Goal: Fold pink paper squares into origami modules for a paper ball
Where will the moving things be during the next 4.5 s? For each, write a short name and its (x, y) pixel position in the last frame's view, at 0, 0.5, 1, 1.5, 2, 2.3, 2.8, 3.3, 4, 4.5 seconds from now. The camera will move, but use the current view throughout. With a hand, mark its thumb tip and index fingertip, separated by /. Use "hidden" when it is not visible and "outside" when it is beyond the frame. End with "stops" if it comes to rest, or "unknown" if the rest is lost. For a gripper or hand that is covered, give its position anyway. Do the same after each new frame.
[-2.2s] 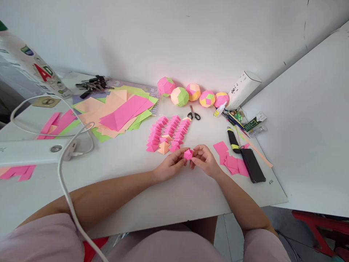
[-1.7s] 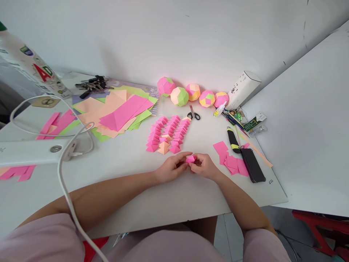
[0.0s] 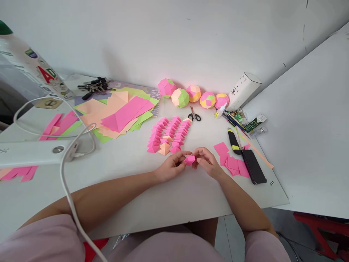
folded pink origami module: (190, 159) (187, 157) (187, 157) (190, 157) (190, 157) (191, 159) (190, 159) (190, 156) (194, 155) (183, 157)
right hand: (196, 160)/(193, 156) (194, 161)/(189, 159) (191, 163)/(186, 162) (191, 162)/(189, 163) (191, 162)/(195, 158) (190, 165)/(192, 152) (195, 165)/(189, 159) (193, 158)/(190, 159) (193, 155)/(195, 157) (184, 157)/(183, 157)

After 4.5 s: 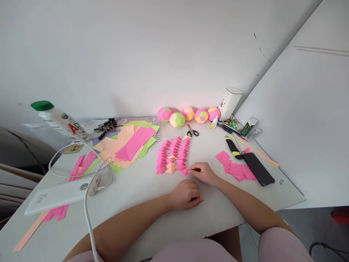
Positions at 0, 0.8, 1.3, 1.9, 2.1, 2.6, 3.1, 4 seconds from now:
folded pink origami module: (185, 172) (182, 158) stops
pink paper square: (223, 158) (223, 158) (211, 162) (193, 168) (190, 171) (190, 173) (191, 170) (192, 175)
left hand: (202, 200)/(194, 202) (201, 200)/(193, 203) (201, 199)/(192, 202) (190, 168)/(191, 178) (190, 167)/(190, 174) (189, 166)/(189, 173) (188, 167)/(192, 172) (192, 169)/(190, 172)
right hand: (189, 171)/(188, 172) (203, 161)/(202, 163) (222, 162)/(217, 160) (191, 181)/(186, 180) (189, 184)/(187, 176) (192, 178)/(191, 174) (194, 168)/(196, 171) (197, 165)/(193, 168)

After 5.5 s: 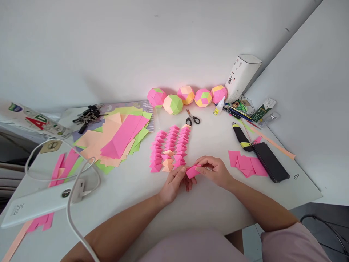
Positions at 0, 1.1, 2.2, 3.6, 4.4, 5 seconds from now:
left hand: (187, 168)/(194, 176) (194, 171)/(192, 171) (195, 173)/(194, 174) stops
right hand: (197, 168)/(199, 170) (197, 166)/(196, 159) (196, 167)/(199, 172) (196, 167)/(200, 174) (196, 167)/(200, 175) (195, 170)/(201, 177)

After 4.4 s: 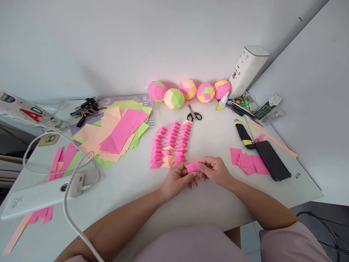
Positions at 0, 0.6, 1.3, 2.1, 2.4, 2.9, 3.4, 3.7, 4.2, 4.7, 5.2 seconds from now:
left hand: (197, 172)/(194, 172) (197, 172)/(195, 178) (197, 172)/(195, 178) (196, 171)/(194, 177) (197, 172)/(194, 177) (197, 172)/(191, 180) (197, 173)/(193, 179) (198, 176)/(194, 180) (192, 169)/(189, 173) (191, 164)/(190, 170) (190, 166)/(192, 167)
right hand: (197, 165)/(201, 172) (196, 167)/(202, 174) (196, 167)/(201, 175) (196, 172)/(197, 168) (198, 176)/(193, 162) (204, 171)/(197, 159) (199, 174)/(193, 161) (199, 175)/(193, 163) (203, 167)/(199, 157) (200, 169)/(196, 161) (201, 168)/(192, 163)

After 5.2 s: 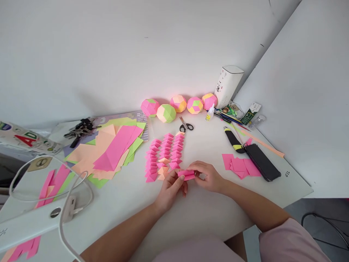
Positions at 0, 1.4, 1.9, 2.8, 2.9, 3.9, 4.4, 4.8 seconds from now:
left hand: (184, 175)/(186, 176) (188, 177)/(190, 179) (186, 177)/(189, 178) (190, 178)/(191, 180) (189, 178)/(191, 179) (190, 177)/(189, 184) (191, 182)/(188, 188) (190, 178)/(186, 189)
right hand: (195, 176)/(186, 172) (189, 178)/(191, 181) (189, 179)/(190, 178) (190, 176)/(194, 178) (190, 176)/(194, 175) (190, 176)/(194, 179) (195, 184)/(195, 184) (197, 179)/(200, 178)

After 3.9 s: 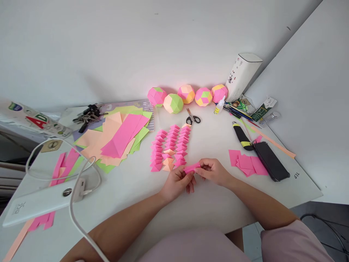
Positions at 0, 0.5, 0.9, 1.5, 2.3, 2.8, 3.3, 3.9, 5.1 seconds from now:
left hand: (196, 171)/(194, 178) (196, 175)/(193, 181) (195, 172)/(191, 182) (196, 173)/(192, 179) (194, 171)/(189, 169) (195, 175)/(194, 175) (190, 169)/(192, 169) (192, 169)/(191, 173) (192, 168)/(193, 176)
right hand: (195, 170)/(199, 173) (200, 178)/(200, 178) (203, 173)/(205, 172) (197, 173)/(198, 176) (197, 164)/(198, 170) (198, 164)/(202, 171) (197, 166)/(203, 169) (198, 168)/(196, 161) (195, 173)/(196, 174)

